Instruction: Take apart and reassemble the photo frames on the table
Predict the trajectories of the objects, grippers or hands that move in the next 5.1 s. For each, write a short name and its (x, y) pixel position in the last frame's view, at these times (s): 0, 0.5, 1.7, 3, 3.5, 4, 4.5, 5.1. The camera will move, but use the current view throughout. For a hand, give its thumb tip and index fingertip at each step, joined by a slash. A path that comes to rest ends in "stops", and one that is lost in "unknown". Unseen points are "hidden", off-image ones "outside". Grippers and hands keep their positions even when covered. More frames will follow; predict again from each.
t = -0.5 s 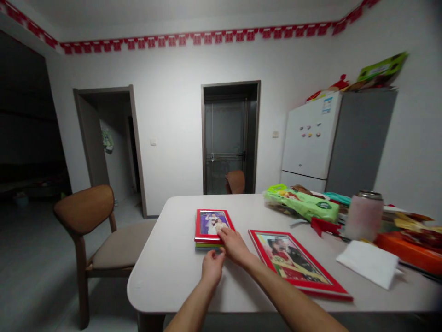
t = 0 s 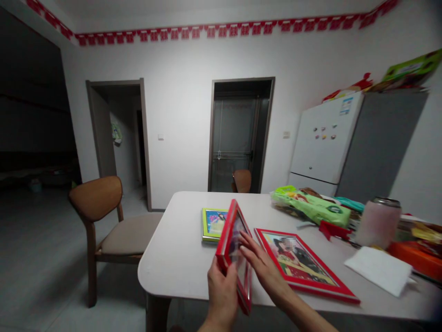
red photo frame: (235, 251) (240, 295) (231, 290) (233, 289) (234, 289) (236, 288) (239, 287) (246, 286)
brown backing board of red frame: hidden (242, 291) (229, 285) (231, 285) (229, 280) (184, 274) (187, 278) (175, 278)
purple wedding photo with cream insert: (238, 251) hidden hidden hidden hidden (234, 283) (239, 283) (219, 255)
left hand: (234, 261)/(230, 247) (263, 331)/(276, 317) (212, 303)/(207, 270) (209, 299)/(207, 269) (213, 286)/(207, 264) (169, 266)/(167, 251) (179, 278)/(180, 257) (220, 278)/(222, 251)
right hand: (244, 249)/(240, 233) (265, 284)/(252, 275) (223, 273)/(219, 271) (234, 304)/(228, 293) (243, 284)/(236, 271) (245, 271)/(242, 261) (263, 277)/(260, 259) (260, 270)/(259, 252)

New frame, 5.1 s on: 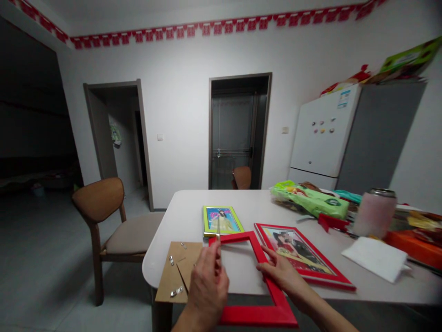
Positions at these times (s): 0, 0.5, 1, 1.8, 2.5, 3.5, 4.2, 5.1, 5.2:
brown backing board of red frame: (182, 271) (182, 271) (182, 271) (182, 271) (182, 271) (204, 265) (239, 273) stops
purple wedding photo with cream insert: (218, 247) (208, 273) (210, 274) (250, 271) (242, 274) (243, 259) hidden hidden hidden
left hand: (220, 270)/(222, 245) (187, 290)/(187, 270) (201, 306)/(204, 275) (226, 279)/(215, 257) outside/(238, 292) (207, 303)/(204, 272) (246, 329)/(236, 289) outside/(230, 281) outside/(230, 282)
right hand: (259, 262)/(259, 245) (264, 268)/(263, 260) (231, 272)/(227, 261) (257, 256)/(249, 248) (251, 258)/(253, 260) (231, 290)/(218, 267) (261, 285)/(251, 272) (252, 313)/(241, 309) (252, 318)/(241, 309)

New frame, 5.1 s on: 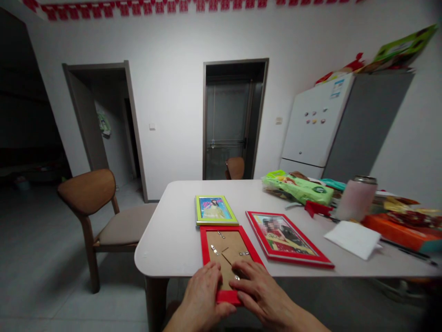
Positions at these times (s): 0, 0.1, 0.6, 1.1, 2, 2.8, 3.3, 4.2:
red photo frame: (230, 261) (229, 261) (228, 265) (227, 267) (238, 242) (290, 233) stops
brown backing board of red frame: (229, 259) (228, 259) (227, 262) (226, 266) (237, 239) hidden hidden hidden
lime green photo frame: (215, 209) (215, 209) (215, 209) (215, 209) (215, 209) (215, 209) (215, 209) (233, 256)
left hand: (233, 313)/(220, 266) (233, 313)/(220, 267) (229, 318)/(222, 270) (228, 327)/(220, 278) (246, 283)/(241, 255) (276, 246)/(271, 228) (213, 229)/(211, 226) (246, 294)/(245, 261)
right hand: (240, 295)/(230, 291) (240, 299)/(229, 292) (217, 257)/(212, 257) (220, 238)/(219, 240) (258, 253)/(249, 253) (305, 227)/(302, 221) (222, 226)/(219, 216) unknown

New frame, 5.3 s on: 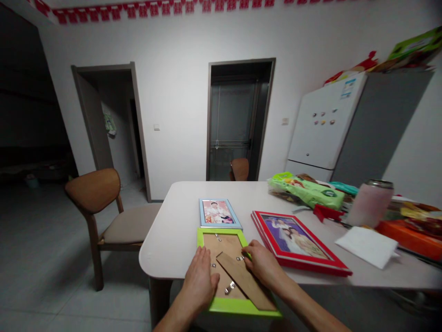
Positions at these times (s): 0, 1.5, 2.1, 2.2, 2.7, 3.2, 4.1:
lime green photo frame: (231, 270) (227, 268) (226, 268) (226, 267) (230, 283) (231, 269) hidden
brown backing board of green frame: (230, 266) (221, 264) (221, 265) (222, 264) (207, 256) (169, 261) (162, 265)
blue bride photo with cream insert: hidden hidden hidden hidden hidden (230, 264) (235, 256)
left hand: (216, 276)/(210, 250) (204, 274)/(202, 246) (204, 272)/(201, 247) (203, 271)/(200, 246) (203, 251)/(204, 244) (162, 254)/(163, 253) (257, 292)/(241, 251)
right hand: (246, 257)/(241, 257) (217, 238)/(214, 238) (226, 280)/(221, 268) (229, 276)/(225, 262) (221, 256)/(216, 248) (248, 258)/(246, 247) unknown

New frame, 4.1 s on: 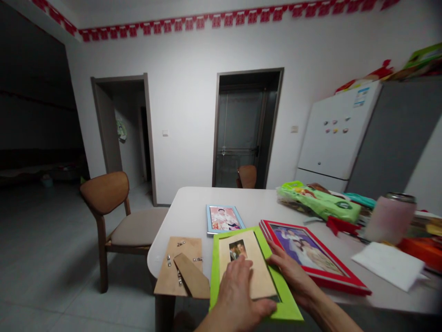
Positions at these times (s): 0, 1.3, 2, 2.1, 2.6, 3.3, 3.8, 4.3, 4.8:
lime green photo frame: hidden (245, 279) (245, 279) (245, 279) (245, 279) (245, 279) (245, 279) (241, 275) (238, 270)
brown backing board of green frame: (182, 267) (182, 267) (182, 267) (182, 267) (182, 267) (179, 265) (193, 251) (242, 271) (242, 266)
blue bride photo with cream insert: (245, 265) (207, 267) (229, 254) (242, 262) (243, 270) (239, 273) (243, 269) hidden hidden
left hand: (268, 303)/(251, 260) (192, 282)/(190, 258) (221, 256)/(220, 245) (222, 261)/(216, 244) (239, 317)/(229, 276) (195, 309)/(195, 267) (188, 290)/(190, 261) (242, 309)/(236, 281) (240, 323)/(234, 287)

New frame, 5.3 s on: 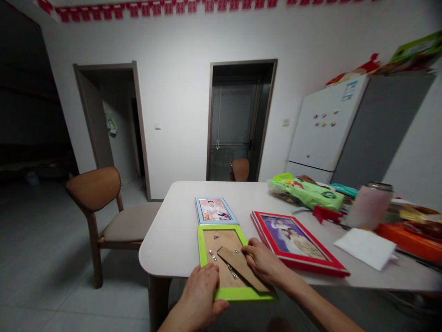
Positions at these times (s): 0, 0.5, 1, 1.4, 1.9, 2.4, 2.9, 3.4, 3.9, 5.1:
lime green photo frame: (230, 261) (231, 264) (230, 262) (229, 261) (228, 261) (227, 261) (225, 261) (227, 261) (228, 262) (241, 235)
brown backing board of green frame: (229, 258) (229, 262) (229, 260) (226, 259) (224, 257) (222, 259) (217, 261) (216, 260) (217, 258) (256, 233)
left hand: (228, 306)/(223, 272) (238, 310)/(230, 272) (249, 316)/(233, 266) (244, 315)/(229, 268) (232, 319)/(225, 284) (230, 313)/(221, 287) (228, 313)/(219, 287) (225, 313)/(217, 286) (225, 317)/(216, 288) (242, 268)/(238, 246)
right hand: (248, 254)/(242, 256) (248, 256)/(243, 254) (242, 273)/(231, 255) (237, 269)/(233, 260) (234, 283)/(229, 287) (244, 290)/(229, 285) (229, 270)/(219, 265) (213, 266)/(210, 264) (217, 236)/(216, 239) (250, 250)/(239, 251)

